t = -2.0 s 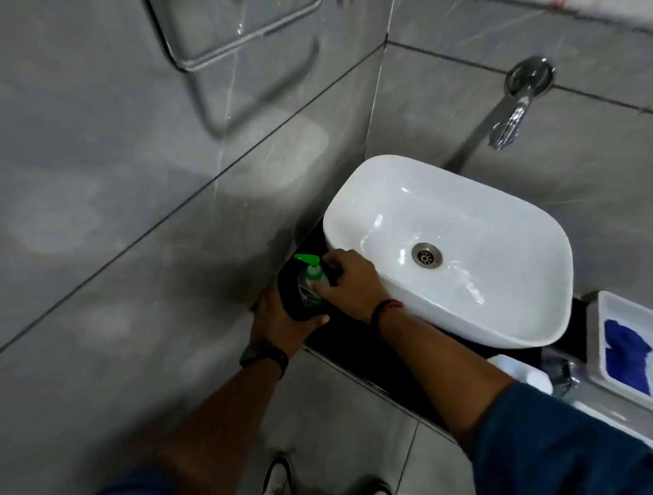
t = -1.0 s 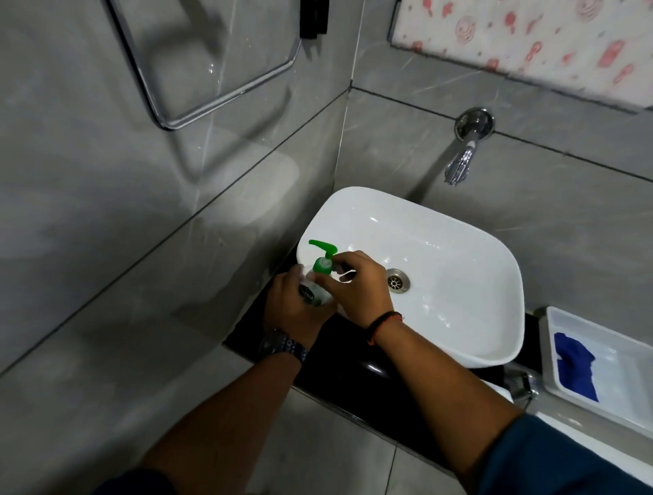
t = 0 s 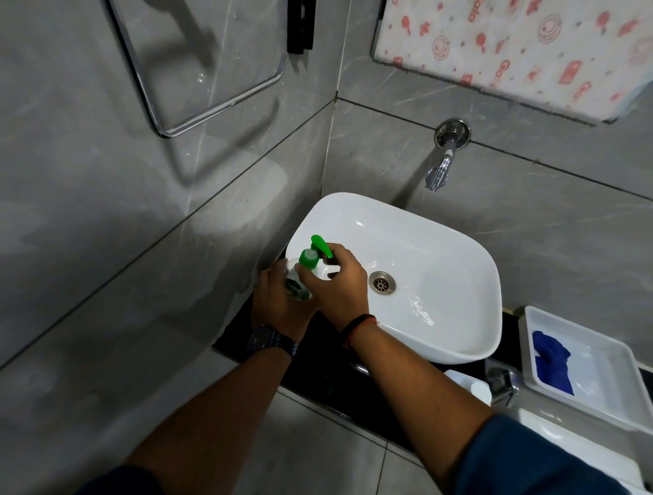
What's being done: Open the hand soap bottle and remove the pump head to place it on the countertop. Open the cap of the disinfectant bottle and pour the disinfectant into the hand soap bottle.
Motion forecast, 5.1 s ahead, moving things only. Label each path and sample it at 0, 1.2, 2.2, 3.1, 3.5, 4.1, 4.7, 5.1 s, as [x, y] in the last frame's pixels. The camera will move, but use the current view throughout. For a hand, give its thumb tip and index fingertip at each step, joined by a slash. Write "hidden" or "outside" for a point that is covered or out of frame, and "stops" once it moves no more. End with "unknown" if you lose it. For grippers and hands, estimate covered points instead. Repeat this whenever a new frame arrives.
clear Dettol hand soap bottle: [299, 283] [296, 276] [276, 312] [272, 324] stops
green pump head with tube: [309, 258] [324, 212] [327, 341] [328, 353] stops
rectangular bottle of blue disinfectant: [465, 387] [465, 387] [465, 387] [465, 387] [465, 387] [461, 409] [458, 404] [456, 403]
left hand: [317, 285]/[291, 260] [322, 285]/[288, 260] [302, 326]/[269, 297] [308, 314]/[255, 276] [467, 373]/[440, 325] [477, 401]/[480, 374] [485, 413]/[479, 366] [494, 411]/[477, 376]
right hand: [301, 264]/[315, 244] [314, 220]/[328, 207] [328, 348]/[328, 331] [347, 324]/[357, 312] [526, 398]/[539, 374] [446, 421]/[463, 379] [444, 416]/[460, 377] [446, 414]/[462, 377]

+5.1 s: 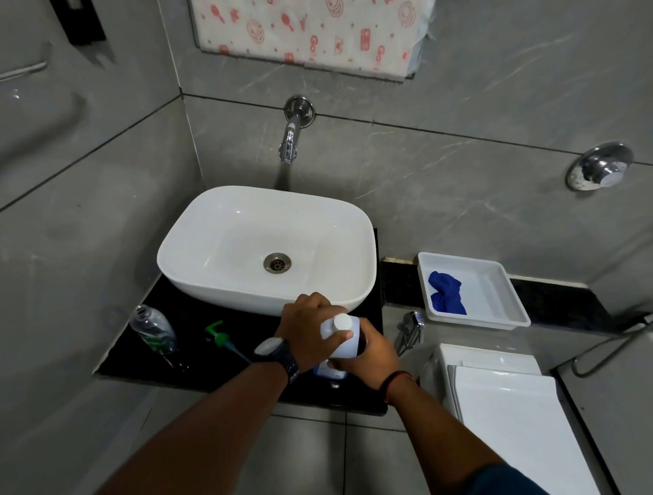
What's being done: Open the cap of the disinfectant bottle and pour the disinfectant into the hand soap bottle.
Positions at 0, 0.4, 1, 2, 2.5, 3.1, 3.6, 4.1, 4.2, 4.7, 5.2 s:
clear Dettol hand soap bottle: [155, 332] [155, 332] [155, 332] [155, 332] [155, 332] [174, 281] [227, 143] [274, 103] [277, 98] [272, 79] [267, 79]
rectangular bottle of blue disinfectant: [339, 345] [340, 345] [346, 349] [344, 345] [336, 342] [327, 317] [329, 135] [382, 78] [384, 72] [387, 34] [383, 27]
small white screw cap: [343, 322] [344, 322] hidden [299, 355] [292, 361] [292, 361] [292, 361] hidden hidden hidden hidden
left hand: [354, 335]/[344, 312] [355, 331]/[345, 313] [336, 311]/[322, 301] [300, 362]/[287, 328] [185, 334]/[119, 325] [205, 291]/[162, 263] [266, 163]/[207, 100] [314, 131]/[248, 60] [319, 127]/[251, 53] [319, 112]/[250, 29] [313, 112]/[244, 29]
right hand: [330, 356]/[344, 321] [332, 357]/[345, 322] [339, 362]/[351, 324] [332, 366]/[349, 325] [322, 363]/[341, 322] [308, 328]/[332, 293] [300, 135]/[338, 83] [352, 107]/[377, 17] [359, 97]/[382, 5] [365, 66]/outside [361, 64]/outside

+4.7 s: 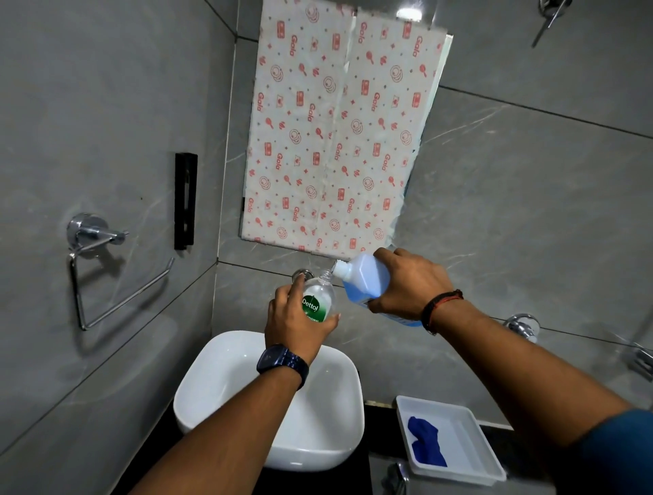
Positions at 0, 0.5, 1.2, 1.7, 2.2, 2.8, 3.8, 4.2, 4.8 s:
clear Dettol hand soap bottle: [316, 301] [313, 301] [309, 298] [307, 298] [307, 297] [306, 295] [305, 293] [302, 288] [297, 286]
rectangular bottle of blue disinfectant: [377, 286] [374, 281] [369, 273] [368, 273] [367, 271] [364, 270] [362, 268] [359, 262] [355, 259]
left hand: [340, 318]/[306, 275] [337, 318]/[303, 276] [332, 314]/[298, 272] [331, 313]/[298, 273] [332, 312]/[296, 271] [329, 310]/[294, 271] [328, 307]/[288, 267] [327, 301]/[285, 262] [324, 298]/[280, 261]
right hand: [368, 304]/[375, 263] [366, 301]/[370, 256] [363, 295]/[364, 250] [362, 296]/[363, 250] [362, 293]/[362, 247] [360, 291]/[359, 246] [358, 290]/[357, 245] [354, 281]/[354, 238] [350, 278]/[349, 234]

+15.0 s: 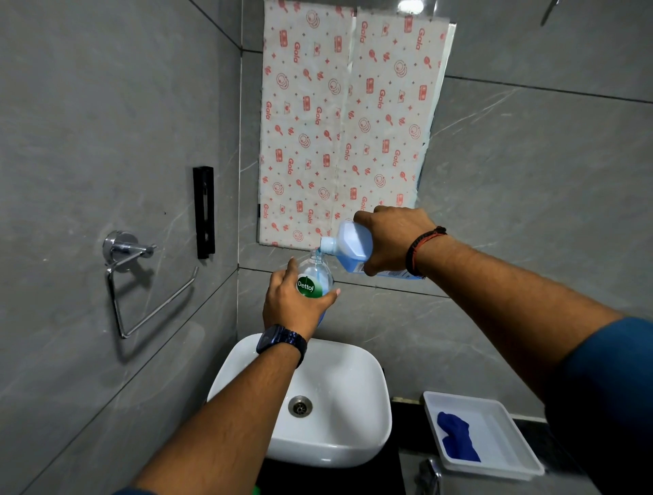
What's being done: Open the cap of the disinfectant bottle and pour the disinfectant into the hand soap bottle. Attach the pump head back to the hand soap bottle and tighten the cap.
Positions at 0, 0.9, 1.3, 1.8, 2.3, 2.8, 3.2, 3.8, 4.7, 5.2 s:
clear Dettol hand soap bottle: [313, 282] [312, 283] [303, 284] [251, 362] [224, 470] [217, 488] [219, 489] [215, 489] [246, 429] [268, 409]
green pump head with tube: [256, 491] [256, 491] [256, 491] [256, 491] [256, 491] [256, 491] [256, 491] [250, 491] [273, 345] [270, 378]
rectangular bottle of blue disinfectant: [366, 248] [364, 253] [362, 281] [342, 363] [365, 467] [372, 485] [355, 477] [357, 493] stops
left hand: [340, 290]/[290, 257] [338, 291]/[288, 260] [329, 290]/[281, 262] [276, 369]/[243, 346] [248, 477]/[219, 455] [243, 492]/[214, 469] outside/[218, 469] outside/[216, 470] [272, 442]/[238, 407] [292, 422]/[258, 384]
right hand: [364, 270]/[358, 225] [358, 276]/[359, 233] [344, 284]/[363, 257] [333, 374]/[349, 339] [362, 488]/[370, 442] outside/[376, 462] [335, 484]/[360, 461] outside/[255, 485] [265, 351]/[276, 335] [262, 388]/[268, 371]

